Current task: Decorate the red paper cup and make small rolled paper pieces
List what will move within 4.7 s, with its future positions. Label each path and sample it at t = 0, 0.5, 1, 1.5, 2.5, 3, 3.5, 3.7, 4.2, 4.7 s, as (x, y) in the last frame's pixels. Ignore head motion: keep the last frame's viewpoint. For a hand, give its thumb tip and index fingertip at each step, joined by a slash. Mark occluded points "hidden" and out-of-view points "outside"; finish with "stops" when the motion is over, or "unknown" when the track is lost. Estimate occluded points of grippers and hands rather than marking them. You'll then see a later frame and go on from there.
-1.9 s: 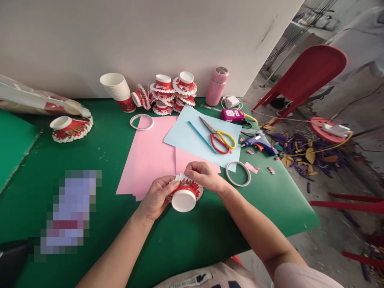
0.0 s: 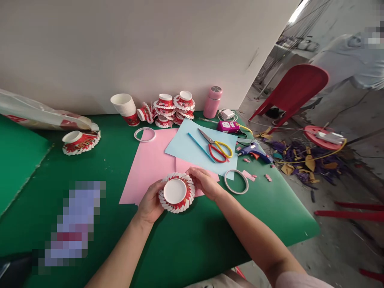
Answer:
red paper cup with woven white rim: (176, 192) (183, 185) (183, 179) (176, 178) (161, 168) (159, 165) (164, 165) (164, 165) (156, 167) (153, 169)
left hand: (167, 180)/(170, 179) (167, 177)/(170, 176) (169, 179)/(167, 180) (165, 182)/(163, 184) (159, 175)/(150, 162) (161, 163)/(156, 151) (165, 164)/(166, 158) (164, 163)/(165, 157) (143, 154)/(140, 145) (170, 200)/(173, 205)
right hand: (189, 167)/(187, 177) (189, 170)/(192, 173) (193, 161)/(190, 164) (175, 187)/(178, 156) (194, 159)/(193, 153) (194, 161)/(191, 153) (192, 163)/(189, 154) (192, 163)/(189, 154) (191, 164)/(188, 155) (159, 167)/(155, 149)

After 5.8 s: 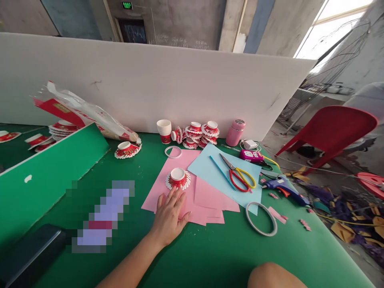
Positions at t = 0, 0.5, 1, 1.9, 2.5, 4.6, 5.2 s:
small pink paper sheet: (213, 197) (213, 197) (213, 197) (213, 197) (213, 197) (197, 215) (186, 200)
left hand: (187, 211)/(187, 195) (188, 211)/(187, 195) (183, 210)/(183, 217) (187, 218)/(189, 213) (187, 217)/(189, 214) (184, 211)/(190, 217) (177, 224)/(184, 210)

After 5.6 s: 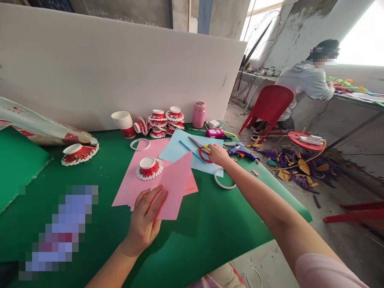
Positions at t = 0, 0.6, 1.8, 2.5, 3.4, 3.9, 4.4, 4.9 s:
small pink paper sheet: (172, 186) (184, 196) (166, 165) (170, 173) (176, 175) (166, 172) (126, 157) (120, 154)
scissors with red and yellow handles: (202, 149) (219, 135) (206, 155) (204, 159) (208, 156) (211, 154) (200, 163) (186, 174)
left hand: (157, 207)/(168, 192) (163, 219)/(176, 201) (148, 170)/(153, 166) (167, 182)/(169, 175) (164, 183)/(164, 188) (161, 178)/(162, 173) (131, 166)/(126, 160) (127, 165)/(119, 157)
right hand: (211, 155)/(208, 149) (211, 141)/(211, 142) (194, 163)/(195, 159) (192, 168)/(193, 163) unknown

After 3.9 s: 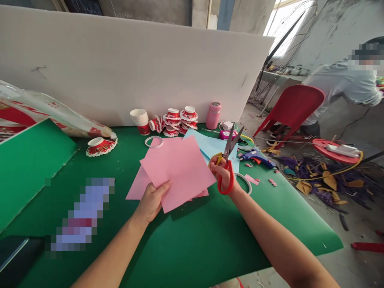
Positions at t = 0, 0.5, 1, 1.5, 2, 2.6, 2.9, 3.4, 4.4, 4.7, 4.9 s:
small pink paper sheet: (178, 172) (141, 154) (136, 152) (143, 152) (145, 153) (147, 154) stops
scissors with red and yellow handles: (226, 158) (213, 167) (198, 178) (198, 178) (197, 178) (197, 179) (196, 179) (196, 180) stops
left hand: (173, 179)/(174, 173) (146, 164)/(141, 157) (142, 163)/(135, 154) (146, 164)/(141, 156) (148, 165)/(143, 157) stops

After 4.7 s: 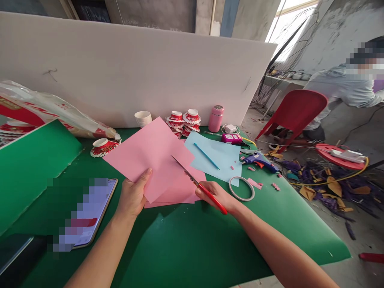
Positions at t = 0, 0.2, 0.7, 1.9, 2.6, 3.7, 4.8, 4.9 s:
small pink paper sheet: (152, 158) (152, 158) (154, 158) (157, 159) (154, 158) (175, 179) (182, 178) (172, 172)
scissors with red and yellow handles: (197, 184) (197, 185) (196, 185) (197, 185) (196, 185) (226, 167) (221, 175) (217, 177)
left hand: (153, 167)/(147, 158) (152, 167)/(148, 159) (154, 168)/(151, 161) (155, 169)/(154, 164) (152, 167)/(150, 161) (167, 181)/(166, 175) (180, 179)/(178, 168) (173, 173)/(171, 164)
right hand: (194, 189)/(205, 197) (193, 190)/(204, 198) (194, 191)/(204, 198) (193, 189)/(206, 198) (191, 194)/(205, 199) (210, 172)/(215, 175) (200, 179)/(208, 182) (198, 182)/(204, 185)

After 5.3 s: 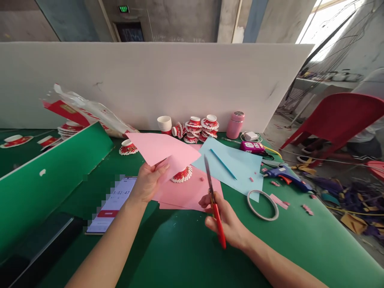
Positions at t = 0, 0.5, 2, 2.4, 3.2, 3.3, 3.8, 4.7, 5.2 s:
small pink paper sheet: (164, 153) (161, 144) (180, 160) (188, 165) (188, 169) stops
scissors with red and yellow handles: (213, 200) (205, 203) (207, 203) (206, 203) (205, 204) (204, 204) (204, 205) stops
left hand: (172, 164)/(169, 153) (167, 155)/(166, 143) (185, 172)/(182, 154) (185, 174)/(183, 157) (186, 176)/(183, 155) (185, 175)/(183, 155) (186, 176)/(182, 155) (185, 174)/(185, 169) (185, 175)/(185, 166)
right hand: (202, 216)/(205, 207) (215, 218)/(201, 222) (214, 214)/(198, 218) (213, 215)/(198, 218) (208, 213)/(197, 220) (207, 210)/(197, 220) (207, 209)/(198, 222) (207, 207)/(201, 224) (204, 210)/(202, 228)

